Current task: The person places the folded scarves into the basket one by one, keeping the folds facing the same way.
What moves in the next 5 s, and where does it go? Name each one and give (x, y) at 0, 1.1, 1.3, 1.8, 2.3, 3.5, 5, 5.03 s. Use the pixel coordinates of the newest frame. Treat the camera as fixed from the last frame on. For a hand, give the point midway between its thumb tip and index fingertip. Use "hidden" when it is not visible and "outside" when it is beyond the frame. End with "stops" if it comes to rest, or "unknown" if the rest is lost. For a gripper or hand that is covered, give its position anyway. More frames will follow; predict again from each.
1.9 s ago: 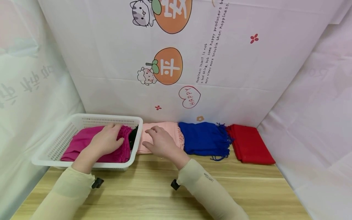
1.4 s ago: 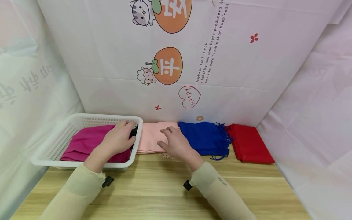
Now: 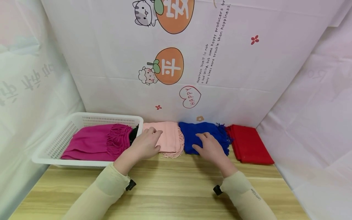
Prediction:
red folded scarf: (250, 145) (250, 145) (250, 145) (250, 145) (250, 145) (248, 144) (244, 156) (244, 156)
left hand: (164, 139) (170, 144) (171, 145) (172, 145) (178, 145) (190, 152) (198, 159) (198, 159)
right hand: (198, 140) (229, 143) (234, 144) (243, 147) (245, 147) (245, 148) (235, 155) (236, 155)

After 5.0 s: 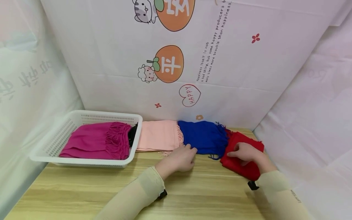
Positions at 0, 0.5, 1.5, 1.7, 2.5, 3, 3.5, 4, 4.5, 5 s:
red folded scarf: (244, 155) (243, 155) (239, 161) (236, 162) (228, 167) (222, 169) (216, 171) (212, 172) stops
left hand: (198, 158) (203, 163) (210, 169) (211, 171) (211, 169) (205, 174) (197, 176) (192, 178) stops
right hand: (235, 154) (245, 139) (247, 147) (246, 149) (237, 157) (233, 160) (231, 163) (224, 156) (223, 168) (226, 171)

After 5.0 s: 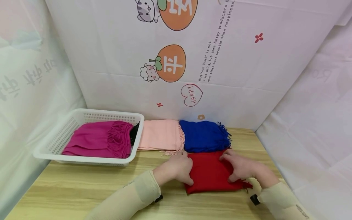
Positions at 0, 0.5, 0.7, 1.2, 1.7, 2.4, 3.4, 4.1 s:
red folded scarf: (213, 172) (213, 172) (212, 172) (211, 173) (208, 175) (205, 175) (202, 173) (195, 167)
left hand: (193, 178) (192, 176) (191, 176) (192, 176) (190, 177) (187, 175) (186, 171) (178, 164)
right hand: (227, 172) (226, 172) (226, 173) (226, 173) (223, 174) (221, 173) (218, 172) (212, 164)

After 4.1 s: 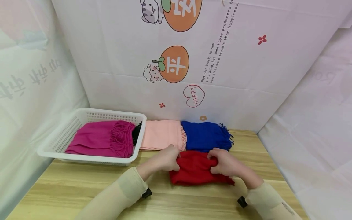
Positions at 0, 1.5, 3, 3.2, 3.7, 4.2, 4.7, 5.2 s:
red folded scarf: (196, 168) (164, 141) (131, 134) (126, 133) (118, 133) (109, 132) (103, 133) (99, 133)
left hand: (180, 165) (149, 136) (119, 129) (115, 128) (107, 127) (99, 126) (92, 124) (87, 124)
right hand: (214, 165) (184, 139) (153, 132) (148, 131) (140, 129) (130, 130) (123, 129) (119, 130)

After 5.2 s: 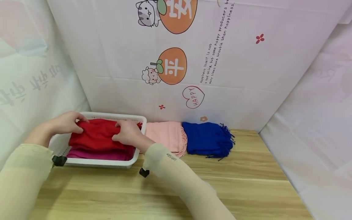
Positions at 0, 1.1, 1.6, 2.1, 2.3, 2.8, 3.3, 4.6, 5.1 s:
left hand: (87, 127) (87, 134) unknown
right hand: (118, 132) (119, 137) (118, 141) (119, 141) (119, 141) (119, 141) (118, 142) stops

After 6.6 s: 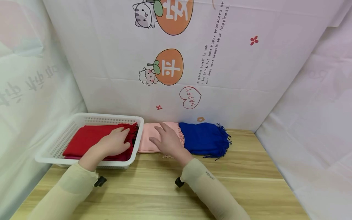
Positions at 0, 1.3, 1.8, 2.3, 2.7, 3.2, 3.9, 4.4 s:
left hand: (132, 137) (163, 138) (172, 140) (179, 139) (183, 138) (188, 136) (191, 137) (195, 135)
right hand: (156, 132) (187, 137) (198, 138) (209, 138) (215, 138) stops

